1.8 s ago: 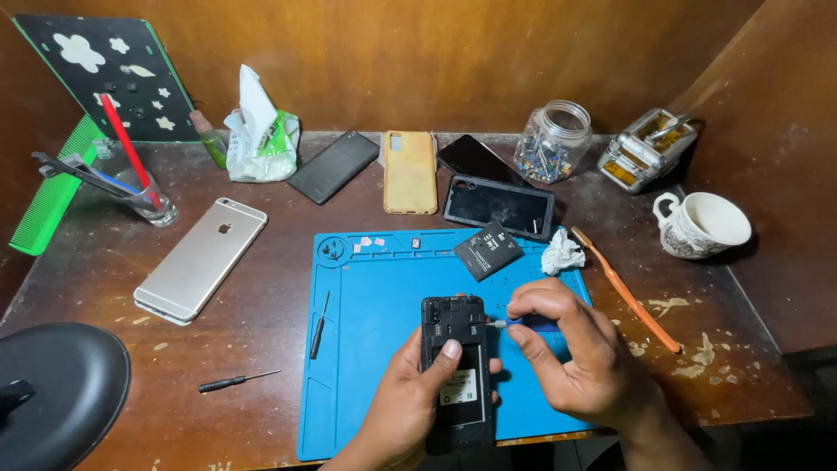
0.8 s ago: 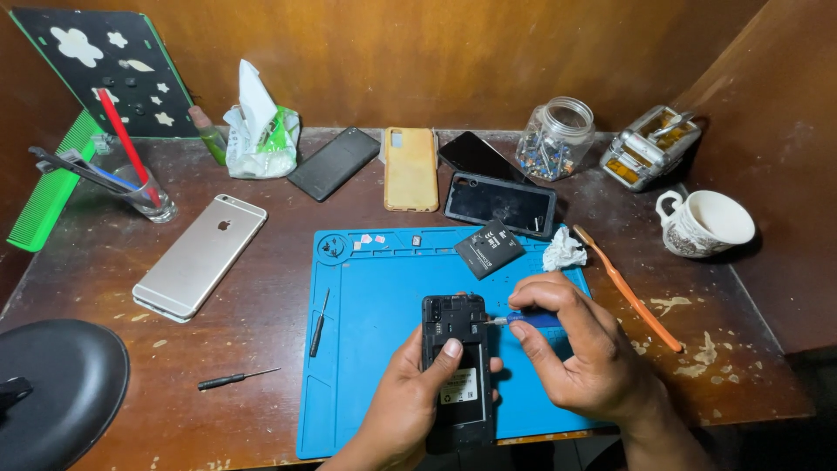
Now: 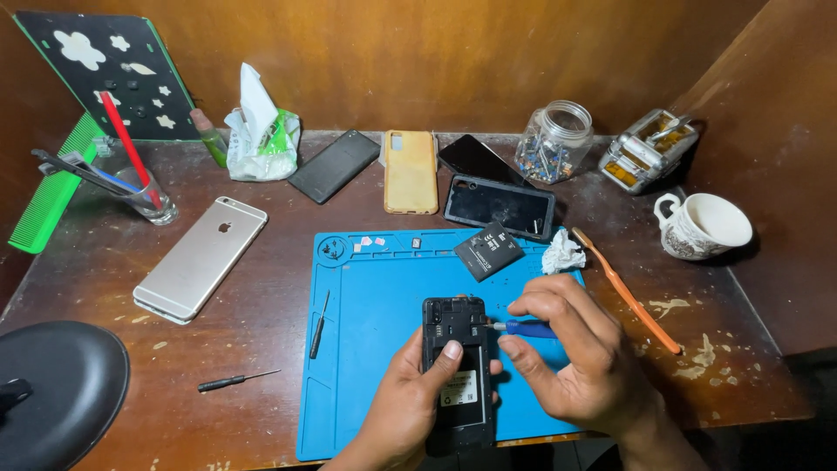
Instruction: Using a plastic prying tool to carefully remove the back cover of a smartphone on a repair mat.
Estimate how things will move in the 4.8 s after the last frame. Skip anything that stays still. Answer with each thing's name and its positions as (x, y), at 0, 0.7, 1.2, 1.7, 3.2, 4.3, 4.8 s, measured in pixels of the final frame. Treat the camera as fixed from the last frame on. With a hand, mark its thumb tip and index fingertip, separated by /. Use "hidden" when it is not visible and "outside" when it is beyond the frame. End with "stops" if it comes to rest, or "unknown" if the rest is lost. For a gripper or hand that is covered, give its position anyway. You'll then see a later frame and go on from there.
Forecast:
blue-handled screwdriver: (526, 328) (518, 325) (521, 318) (529, 320) hidden (539, 296) (534, 294)
left hand: (460, 339)/(473, 320) (459, 337)/(476, 321) (456, 336)/(471, 320) (445, 331)/(464, 315) (445, 334)/(464, 313) (460, 344)/(449, 291) (448, 334)/(454, 294)
right hand: (509, 340)/(513, 316) (516, 331)/(509, 321) (535, 324)/(533, 323) (523, 325)/(520, 317) (519, 302)/(496, 278) (546, 310)/(534, 283) (546, 301)/(556, 275)

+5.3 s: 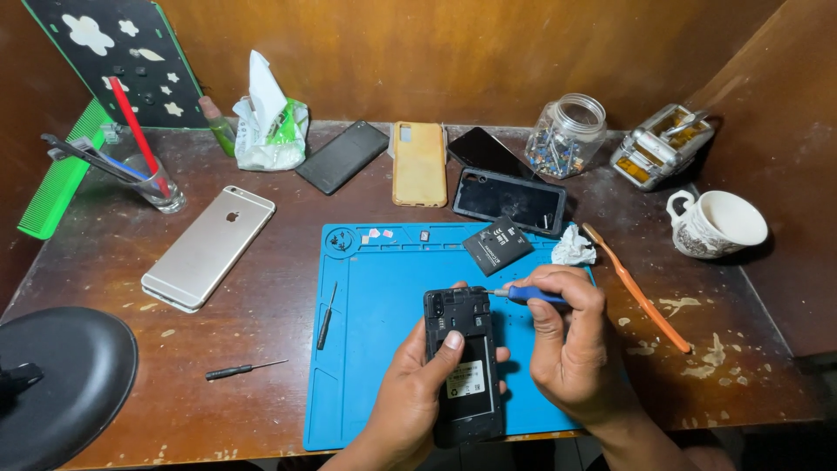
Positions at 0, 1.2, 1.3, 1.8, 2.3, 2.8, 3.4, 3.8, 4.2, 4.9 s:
right hand: (536, 305)/(538, 282) (529, 314)/(526, 278) (524, 315)/(529, 282) (522, 309)/(529, 289) (528, 289)/(529, 270) (516, 306)/(524, 279) (523, 297)/(525, 282) (514, 304)/(522, 271) (518, 299)/(522, 278) (524, 314)/(519, 276)

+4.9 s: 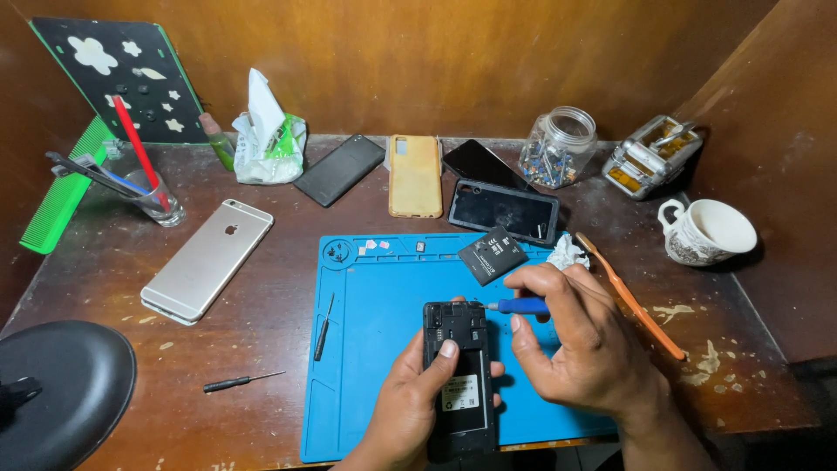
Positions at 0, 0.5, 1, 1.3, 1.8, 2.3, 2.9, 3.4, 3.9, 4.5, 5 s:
blue-handled screwdriver: (521, 306) (533, 308) (547, 313) (534, 312) (547, 303) (560, 295) (547, 311) (527, 296) (512, 303) stops
right hand: (517, 321)/(511, 284) (526, 309)/(526, 304) (545, 318)/(526, 296) (506, 315)/(505, 294) (498, 310)/(498, 307) (549, 312)/(547, 283) (527, 313)/(535, 307) (513, 304)/(504, 290) (500, 309)/(489, 295) (498, 311)/(487, 297) (494, 317)/(531, 269)

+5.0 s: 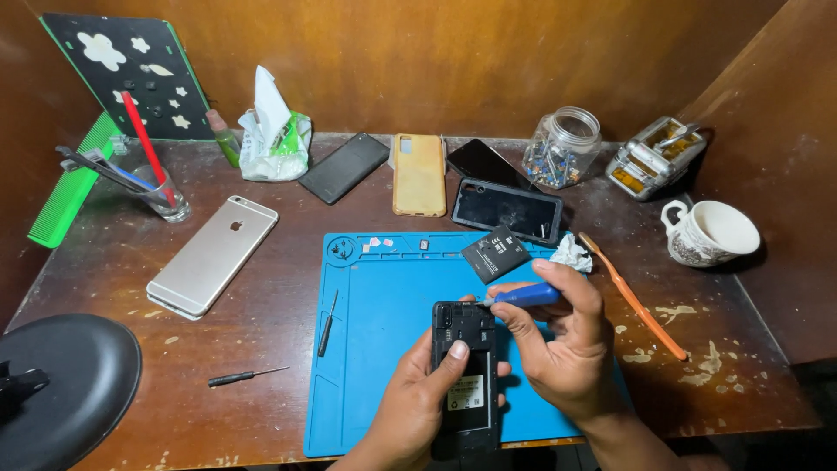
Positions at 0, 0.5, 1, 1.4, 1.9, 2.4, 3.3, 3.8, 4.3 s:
right hand: (499, 315)/(537, 268) (500, 320)/(522, 285) (513, 322)/(530, 288) (522, 336)/(526, 303) (529, 310)/(520, 299) (526, 315)/(525, 307) (512, 322)/(514, 296) stops

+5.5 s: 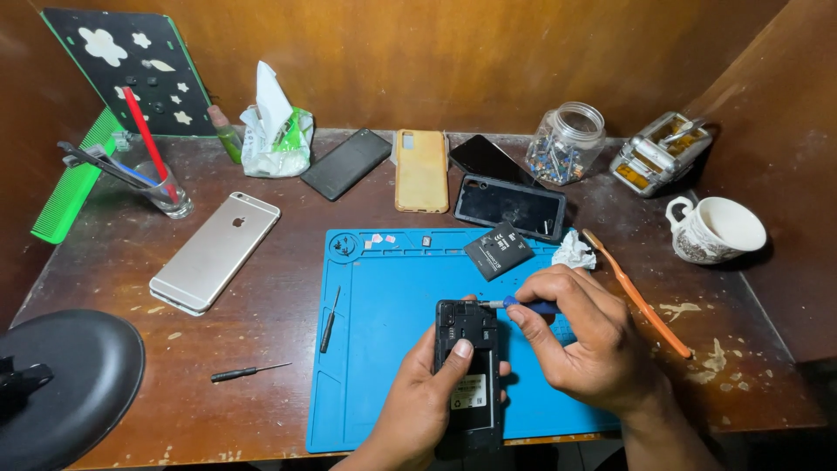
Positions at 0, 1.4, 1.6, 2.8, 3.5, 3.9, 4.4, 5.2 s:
black smartphone with open back: (468, 374) (468, 375) (464, 372) (453, 367) (459, 369) (461, 370) (465, 373) (468, 375)
blue-handled screwdriver: (523, 305) (527, 302) (543, 300) hidden (559, 306) (532, 292) (504, 301) (493, 314)
left hand: (468, 338)/(472, 301) (468, 337)/(472, 301) (459, 333)/(464, 298) (431, 325)/(441, 291) (457, 334)/(454, 291) (465, 339)/(458, 292) (466, 337)/(464, 292) (469, 340)/(468, 291)
right hand: (517, 307)/(523, 304) (522, 303)/(531, 302) (530, 305)/(549, 305) (506, 295)/(496, 281) (549, 309)/(526, 291) (532, 310)/(544, 295) (524, 316)/(537, 293) (495, 336)/(505, 300)

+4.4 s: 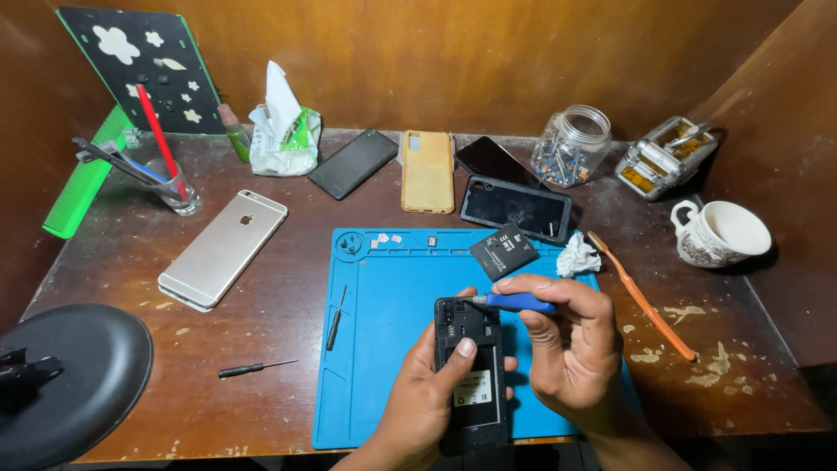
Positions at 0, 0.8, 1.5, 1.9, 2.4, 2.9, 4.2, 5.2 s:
right hand: (531, 316)/(544, 293) (502, 335)/(512, 300) (515, 336)/(524, 288) (527, 324)/(509, 290) (513, 330)/(507, 307) (515, 318)/(502, 303) (524, 324)/(505, 304) (497, 333)/(498, 301)

